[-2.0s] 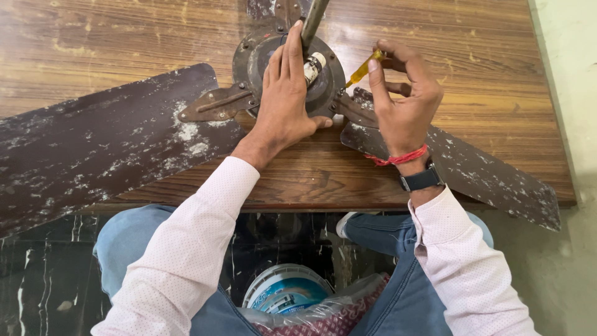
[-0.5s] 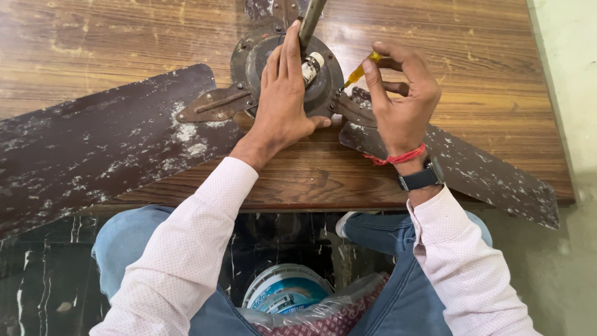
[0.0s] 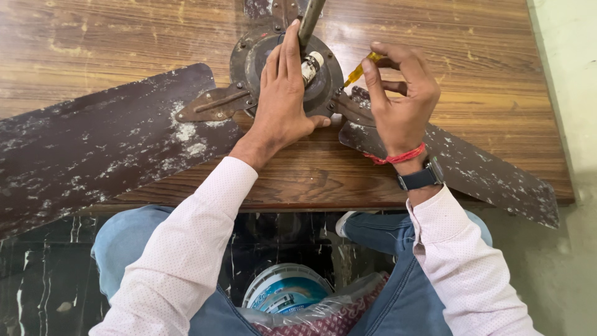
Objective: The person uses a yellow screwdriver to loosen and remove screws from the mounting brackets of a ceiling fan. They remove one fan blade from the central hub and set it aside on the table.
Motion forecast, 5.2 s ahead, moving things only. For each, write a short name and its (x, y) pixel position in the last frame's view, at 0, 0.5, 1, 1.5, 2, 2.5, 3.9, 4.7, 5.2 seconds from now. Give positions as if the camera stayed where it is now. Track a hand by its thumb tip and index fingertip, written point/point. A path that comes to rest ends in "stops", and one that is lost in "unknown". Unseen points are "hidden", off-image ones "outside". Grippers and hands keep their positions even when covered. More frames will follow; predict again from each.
right hand: (364, 63)/(371, 49) (365, 62)/(373, 48) (362, 64)/(370, 49) (364, 61)/(371, 47) (368, 58)/(376, 43) (370, 57)/(377, 43) (368, 57)/(376, 42) (372, 55)/(378, 41) (373, 53)/(379, 39)

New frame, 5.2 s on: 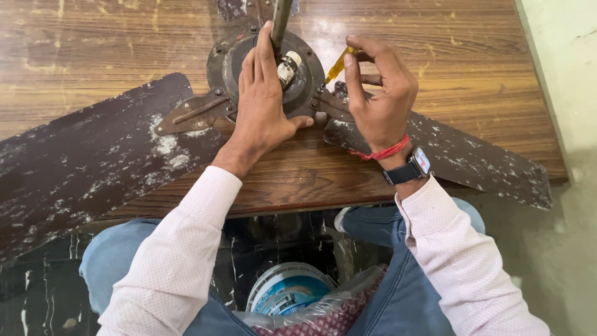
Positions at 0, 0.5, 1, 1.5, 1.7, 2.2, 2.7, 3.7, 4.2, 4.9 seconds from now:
yellow screwdriver: (337, 67) (338, 66) (337, 67) (336, 67) (335, 68) (334, 69) (333, 69) (347, 60) hidden hidden
right hand: (346, 55)/(349, 41) (346, 55)/(350, 41) (349, 56)/(351, 40) (346, 56)/(347, 39) (341, 61)/(345, 45) (340, 61)/(345, 44) (340, 61)/(343, 42) (361, 52)/(364, 31) (338, 82)/(329, 71) (330, 91)/(321, 78)

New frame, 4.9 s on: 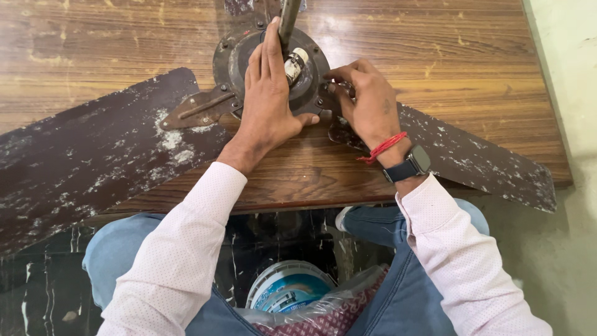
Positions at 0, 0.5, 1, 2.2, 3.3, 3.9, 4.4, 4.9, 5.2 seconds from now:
yellow screwdriver: hidden (357, 78) hidden hidden (325, 132) (349, 67) (345, 74) (340, 75) (335, 77)
small metal screw: (326, 85) (322, 101) (316, 121) (297, 168) stops
left hand: (317, 120)/(274, 24) (312, 107)/(273, 24) (302, 99)/(272, 22) (302, 97)/(272, 24) (303, 100)/(272, 23) (311, 107)/(272, 21) (311, 108)/(272, 23) (314, 108)/(274, 21) (322, 119)/(274, 24)
right hand: (335, 88)/(327, 75) (334, 72)/(336, 68) (321, 112)/(317, 116) (300, 177)/(294, 163) (319, 151)/(302, 143) (344, 62)/(353, 34) (330, 69)/(342, 43) (326, 72)/(338, 42) (326, 73)/(333, 45)

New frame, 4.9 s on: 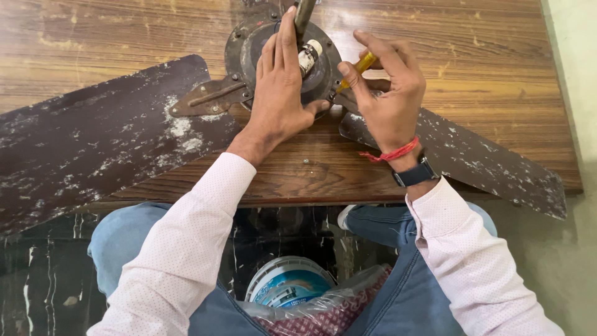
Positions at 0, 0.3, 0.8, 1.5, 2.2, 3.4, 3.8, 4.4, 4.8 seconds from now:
left hand: (325, 104)/(290, 13) (332, 115)/(290, 15) stops
right hand: (341, 67)/(356, 36) (342, 68)/(350, 40) (340, 71)/(338, 49) (345, 68)/(349, 45) stops

